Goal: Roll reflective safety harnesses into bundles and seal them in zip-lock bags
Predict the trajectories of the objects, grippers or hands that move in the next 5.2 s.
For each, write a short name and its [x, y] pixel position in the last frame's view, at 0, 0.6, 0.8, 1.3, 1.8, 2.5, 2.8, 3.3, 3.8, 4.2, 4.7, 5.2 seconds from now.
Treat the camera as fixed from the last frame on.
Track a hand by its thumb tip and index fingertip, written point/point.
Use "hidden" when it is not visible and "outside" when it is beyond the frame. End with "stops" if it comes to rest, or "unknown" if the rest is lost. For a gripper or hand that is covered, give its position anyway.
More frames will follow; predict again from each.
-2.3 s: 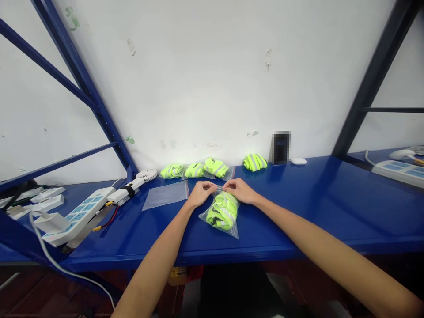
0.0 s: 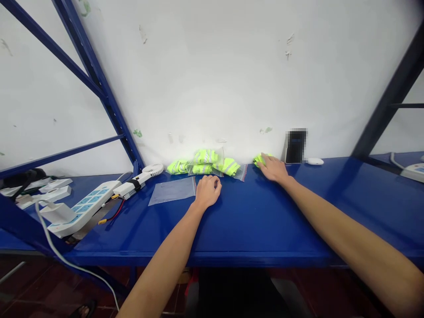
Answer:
neon yellow reflective harness: [261, 161] [258, 176] [256, 178] [244, 197] [238, 199] [234, 227] [238, 226] [237, 226] [238, 230] [241, 231] [235, 231] [243, 231]
left hand: [220, 182]/[220, 187] [219, 185]/[223, 184] [218, 184]/[223, 183] [227, 188]/[231, 183] [229, 184]/[229, 176] [212, 173]/[217, 171] [221, 188]/[222, 168] [214, 171]/[216, 181] [218, 174]/[226, 182] [224, 181]/[219, 185] [223, 182]/[215, 172] [228, 188]/[225, 175]
right hand: [258, 160]/[261, 152] [269, 160]/[264, 157] [270, 161]/[261, 161] [239, 180]/[234, 183] [240, 187]/[231, 172] [235, 179]/[231, 172] [240, 173]/[238, 170] [234, 185]/[233, 177] [237, 176]/[232, 173] [240, 172]/[237, 174] [235, 177]/[231, 175] [235, 181]/[232, 174]

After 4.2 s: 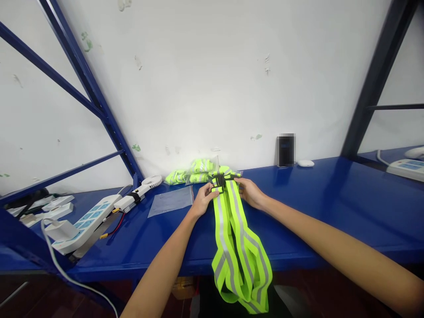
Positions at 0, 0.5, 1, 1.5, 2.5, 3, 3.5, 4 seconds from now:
left hand: [218, 189]/[214, 194] [218, 190]/[211, 181] [222, 196]/[219, 184] [221, 193]/[221, 190] [226, 189]/[223, 183] [222, 189]/[219, 183] [219, 184]/[224, 183] [226, 188]/[230, 188]
right hand: [233, 180]/[231, 182] [228, 185]/[225, 183] [228, 188]/[226, 182] [227, 192]/[224, 184] [230, 187]/[227, 179] [224, 185]/[221, 184] [225, 184]/[223, 186] [235, 175]/[233, 171]

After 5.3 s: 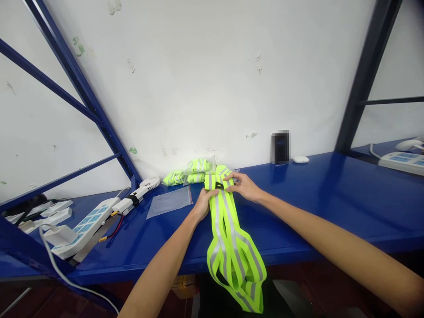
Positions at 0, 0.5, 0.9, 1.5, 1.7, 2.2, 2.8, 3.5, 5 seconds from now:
left hand: [220, 189]/[221, 183] [216, 185]/[215, 180] [216, 186]/[215, 181] [217, 186]/[216, 181] [215, 185]/[212, 179] [216, 188]/[214, 182] [218, 189]/[216, 179] [222, 191]/[218, 185] [217, 187]/[215, 182]
right hand: [225, 190]/[224, 182] [224, 189]/[221, 177] [224, 189]/[223, 176] [221, 189]/[220, 178] [225, 179]/[219, 178] [224, 185]/[220, 180] [227, 184]/[223, 174] [223, 191]/[219, 175] [230, 188]/[224, 184]

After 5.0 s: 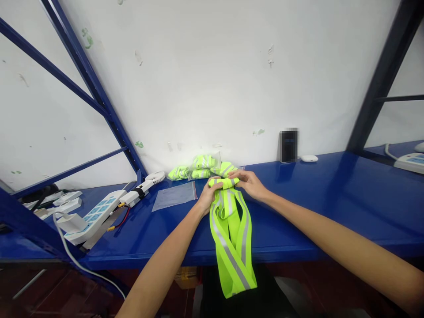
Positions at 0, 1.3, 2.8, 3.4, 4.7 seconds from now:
neon yellow reflective harness: [229, 221] [227, 211] [223, 199] [226, 194] [222, 192]
left hand: [222, 183]/[220, 178] [225, 195]/[219, 173] [217, 177]/[225, 179] [225, 189]/[213, 169] [220, 185]/[217, 172]
right hand: [236, 185]/[229, 180] [229, 186]/[226, 181] [234, 187]/[227, 177] [230, 181]/[227, 173] [229, 207]/[216, 184]

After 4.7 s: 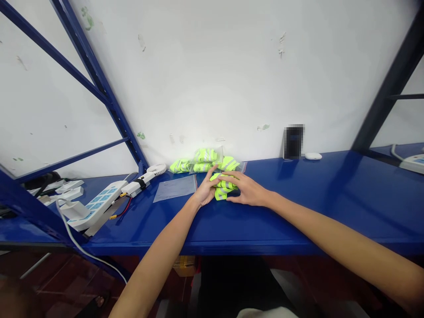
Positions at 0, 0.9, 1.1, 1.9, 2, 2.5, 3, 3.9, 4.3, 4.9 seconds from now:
neon yellow reflective harness: [224, 185] [231, 180] [235, 178] [243, 176] [244, 176] [227, 177] [221, 175] [217, 192] stops
clear zip-lock bag: [176, 188] [176, 188] [176, 188] [176, 188] [171, 189] [185, 187] [189, 188] [193, 181] [195, 181] [198, 172]
left hand: [222, 179]/[219, 166] [220, 171]/[230, 171] [229, 179]/[230, 173] [206, 171]/[208, 176] [200, 173]/[199, 177] [204, 182]/[203, 192] [211, 191]/[209, 193] [208, 176]/[207, 182] [212, 180]/[208, 186] [190, 169]/[192, 173]
right hand: [230, 200]/[218, 177] [227, 180]/[223, 175] [232, 174]/[229, 172] [242, 164]/[241, 167] [242, 164]/[242, 167] [226, 165]/[225, 164] [225, 166]/[223, 166] [213, 178]/[211, 180] [211, 179]/[215, 187] [214, 175]/[214, 181]

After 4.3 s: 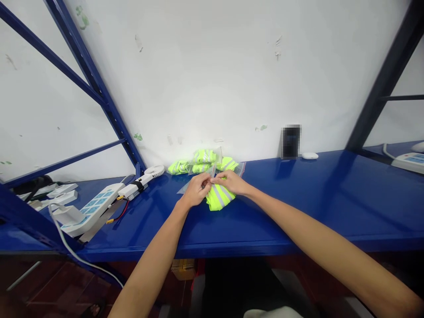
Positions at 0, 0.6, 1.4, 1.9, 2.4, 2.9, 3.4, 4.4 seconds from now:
neon yellow reflective harness: [219, 196] [219, 196] [224, 169] [224, 177] [223, 177] [224, 178] [223, 180] [202, 182]
clear zip-lock bag: [196, 183] [198, 174] [193, 182] [191, 179] [201, 182] [202, 183] [203, 182] [205, 184]
left hand: [212, 181]/[208, 187] [189, 170]/[192, 174] [202, 175]/[203, 177] [216, 182]/[217, 180] [217, 188]/[212, 163] [217, 189]/[210, 164] [217, 192]/[216, 169] [214, 186]/[218, 171]
right hand: [212, 180]/[216, 188] [214, 176]/[214, 182] [228, 157]/[225, 160] [223, 166]/[222, 168] [225, 166]/[224, 168] [224, 166]/[223, 168] [221, 168]/[221, 170] [211, 179]/[209, 166]

